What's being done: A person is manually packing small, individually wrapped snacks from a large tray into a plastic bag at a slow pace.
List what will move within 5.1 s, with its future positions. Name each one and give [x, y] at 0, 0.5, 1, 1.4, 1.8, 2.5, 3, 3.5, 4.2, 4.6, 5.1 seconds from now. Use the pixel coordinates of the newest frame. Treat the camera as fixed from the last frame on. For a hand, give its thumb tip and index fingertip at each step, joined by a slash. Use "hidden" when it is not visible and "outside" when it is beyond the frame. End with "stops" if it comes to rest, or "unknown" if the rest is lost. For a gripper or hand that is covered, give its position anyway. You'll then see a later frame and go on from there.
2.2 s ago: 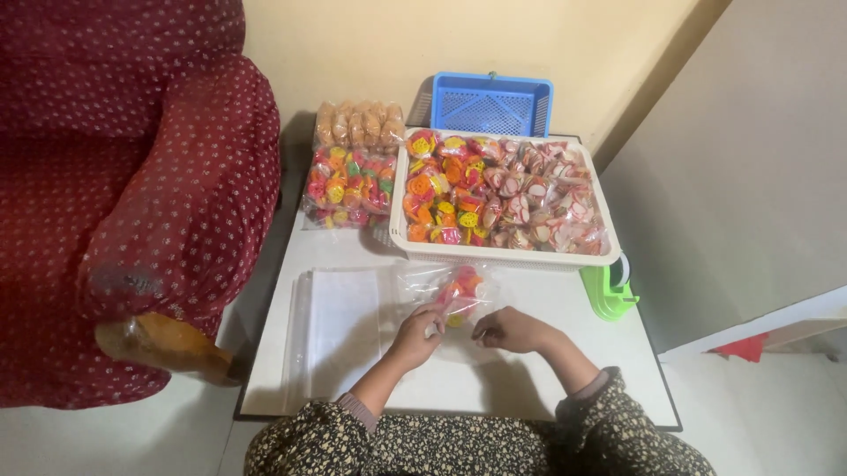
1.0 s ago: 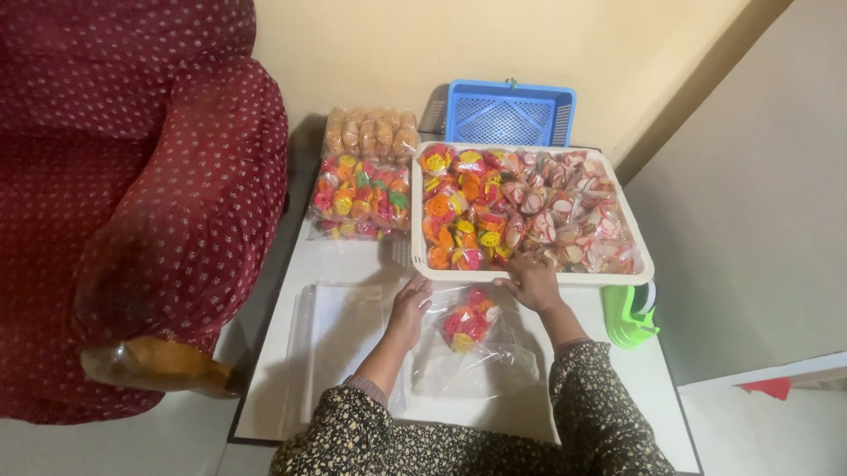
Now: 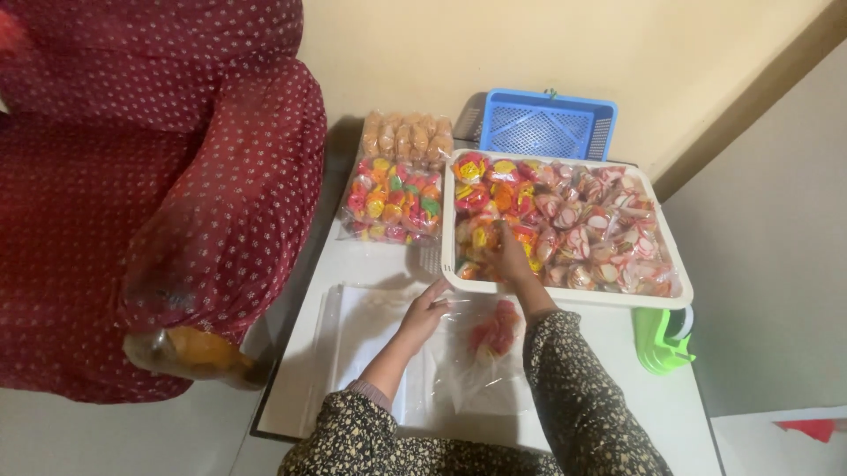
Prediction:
orange and yellow snack packet: [482, 238] [557, 316] [520, 416] [486, 374] [484, 382] [496, 395] stops
green, pink and orange snack packet: hidden hidden hidden hidden hidden [491, 248] [508, 245] [559, 386] [525, 354] [514, 360] [514, 360]
left hand: [449, 310]/[443, 279] [476, 404]/[467, 354] [467, 383]/[465, 380] [474, 385]/[474, 382] [465, 385]/[464, 382] [466, 381]/[459, 387] [461, 381]/[456, 384] [461, 383]/[461, 381] [467, 387]/[467, 386] [468, 389]/[466, 387] [464, 390]/[461, 393]
right hand: [483, 246]/[491, 229] [554, 324]/[568, 290] [518, 416]/[525, 396] [486, 379]/[501, 368] [508, 410]/[501, 387] [487, 270]/[478, 248] [509, 262]/[526, 227] [560, 402]/[550, 362] [521, 358]/[520, 358] [528, 399]/[533, 384] [526, 272]/[523, 261]

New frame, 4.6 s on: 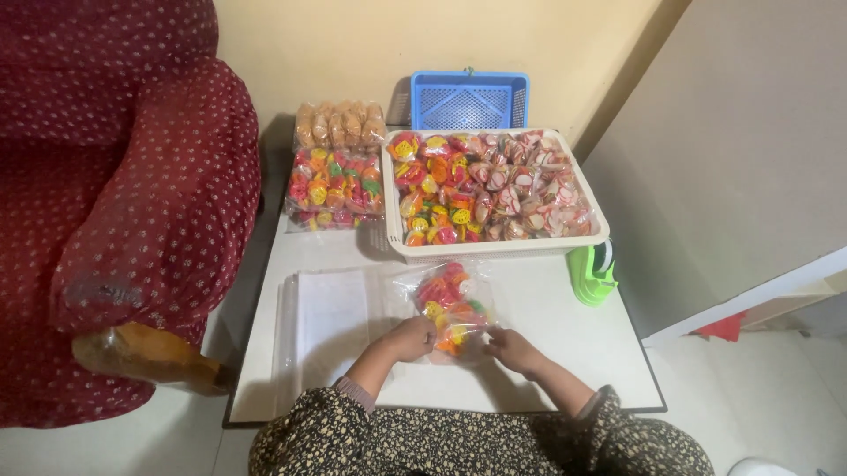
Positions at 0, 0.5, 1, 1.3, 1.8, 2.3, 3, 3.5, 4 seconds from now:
clear plastic bag: [443, 311] [443, 311] [439, 308] [441, 309] [445, 309] [446, 312] [471, 321] stops
red, yellow and orange snack packet: hidden hidden [445, 233] [461, 219] [488, 343] [468, 302] [489, 306] stops
left hand: [430, 348]/[429, 347] [425, 347]/[422, 348] [424, 346]/[424, 348] [424, 348]/[423, 349] [428, 338]/[427, 340] [440, 340]/[442, 339] [456, 363]/[456, 360] [444, 331]/[441, 327] [419, 311]/[406, 311]
right hand: [483, 345]/[487, 333] [468, 233]/[464, 224] [441, 243]/[436, 230] [475, 217]/[479, 213] [503, 334]/[494, 333] [461, 308]/[466, 295] [483, 320]/[501, 301] [467, 328]/[478, 307] [444, 332]/[446, 319]

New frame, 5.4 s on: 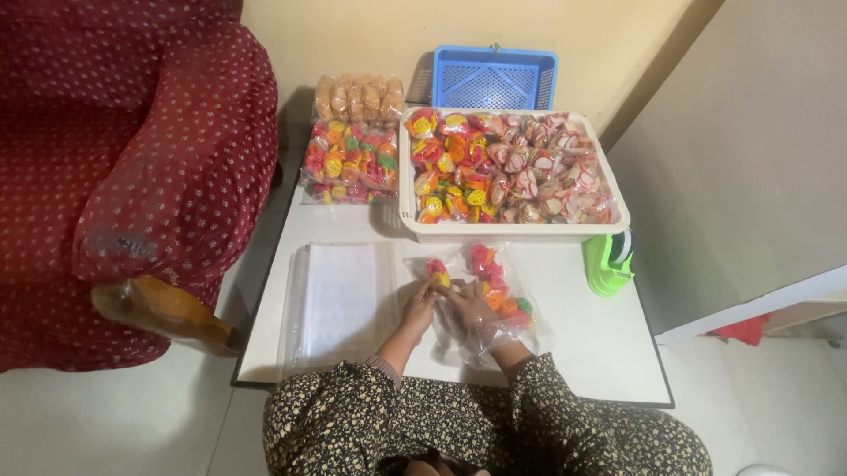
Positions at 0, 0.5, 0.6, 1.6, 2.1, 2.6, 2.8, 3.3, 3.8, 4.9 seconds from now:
pink and yellow snack packet: [438, 274] [436, 268] [437, 267] [446, 261] [443, 256] [444, 258] [443, 260] stops
pink and orange snack packet: [484, 259] [484, 259] [484, 259] [484, 259] [484, 259] [484, 259] [484, 259] [481, 257] [472, 257] [465, 270]
right hand: [453, 311]/[429, 280] [449, 308]/[433, 278] [451, 308]/[436, 280] [447, 303]/[438, 275] [447, 310]/[438, 272] [457, 314]/[440, 281] [454, 318]/[442, 279] [475, 291]/[468, 270] [462, 292]/[462, 284] [467, 285]/[475, 279]

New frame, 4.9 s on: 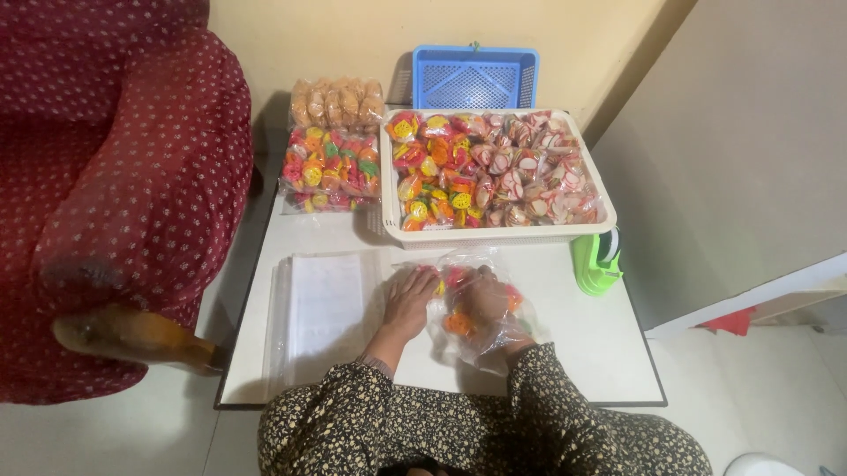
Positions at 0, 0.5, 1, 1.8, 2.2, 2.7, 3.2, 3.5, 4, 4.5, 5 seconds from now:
red, yellow and orange snack packet: [510, 297] [510, 297] [510, 297] [510, 297] [510, 297] [510, 297] [510, 297] [510, 297] [496, 280] [483, 270] [480, 267]
left hand: [420, 299]/[439, 280] [420, 299]/[438, 280] [423, 299]/[438, 279] [438, 291]/[441, 279] [440, 294]/[453, 272] stops
right hand: [459, 291]/[467, 285] [454, 291]/[460, 282] [457, 265]/[448, 273] [469, 273]/[462, 270] [464, 270]/[453, 269] [454, 278]/[448, 267] [461, 258]/[451, 264] [457, 270]/[450, 264] [472, 303]/[487, 281] [485, 275]/[493, 266] [462, 283]/[486, 269]

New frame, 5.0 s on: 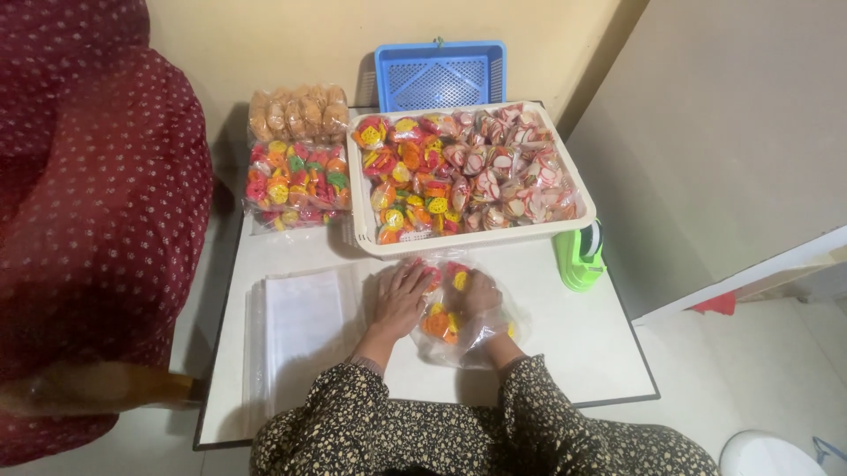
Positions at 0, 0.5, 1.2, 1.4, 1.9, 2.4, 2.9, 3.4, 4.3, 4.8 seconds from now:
green, pink and orange snack packet: [507, 328] hidden hidden hidden hidden hidden hidden [481, 312] [464, 277] [465, 276]
red, yellow and orange snack packet: [457, 276] [445, 268] [438, 270] [437, 268] [432, 266] [433, 265] [436, 271] stops
right hand: [444, 289]/[467, 272] [441, 280]/[456, 273] [443, 287]/[455, 273] [453, 289]/[459, 270] [438, 306]/[444, 271] [445, 308]/[448, 272] [449, 316]/[446, 280] [473, 348]/[466, 320] [454, 287]/[459, 263] [470, 289]/[481, 275]

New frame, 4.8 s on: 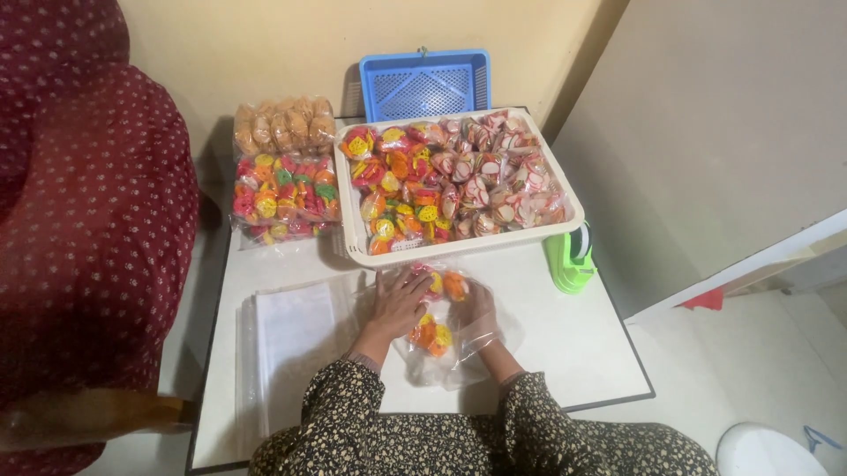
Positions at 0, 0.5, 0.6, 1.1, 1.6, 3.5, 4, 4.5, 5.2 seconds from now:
orange and yellow snack packet: [431, 335] [431, 335] [431, 335] [431, 335] [431, 335] [459, 286] [450, 277] [446, 274] [450, 283]
green, pink and orange snack packet: [455, 284] [456, 276] [455, 274] [448, 272] stops
right hand: [461, 297]/[472, 282] [453, 277]/[473, 274] [457, 279]/[471, 276] [452, 283]/[459, 281] [457, 281]/[460, 280] [456, 288]/[467, 277] [435, 294]/[448, 281] [443, 293]/[451, 285] [443, 297]/[454, 287]

